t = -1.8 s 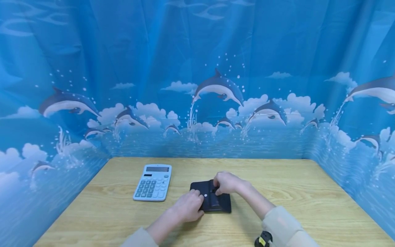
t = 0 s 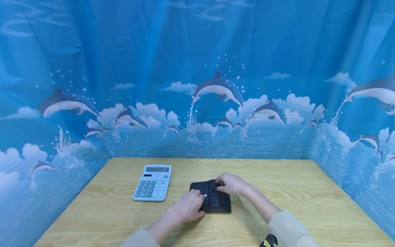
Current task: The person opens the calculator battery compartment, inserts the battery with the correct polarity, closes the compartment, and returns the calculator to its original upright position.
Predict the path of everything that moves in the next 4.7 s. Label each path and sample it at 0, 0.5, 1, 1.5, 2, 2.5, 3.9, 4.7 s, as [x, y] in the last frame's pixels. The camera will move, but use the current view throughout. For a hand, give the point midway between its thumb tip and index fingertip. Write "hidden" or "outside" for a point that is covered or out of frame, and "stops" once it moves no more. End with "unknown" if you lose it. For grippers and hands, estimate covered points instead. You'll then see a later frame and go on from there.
black calculator: [210, 197] [210, 197] [210, 197] [211, 191] [215, 186] [213, 179] [213, 181] hidden
left hand: [202, 208] [206, 208] [205, 208] [204, 196] [207, 190] [203, 183] [199, 177] unknown
right hand: [216, 187] [220, 184] [224, 186] [227, 186] [232, 189] [227, 183] [227, 175] unknown

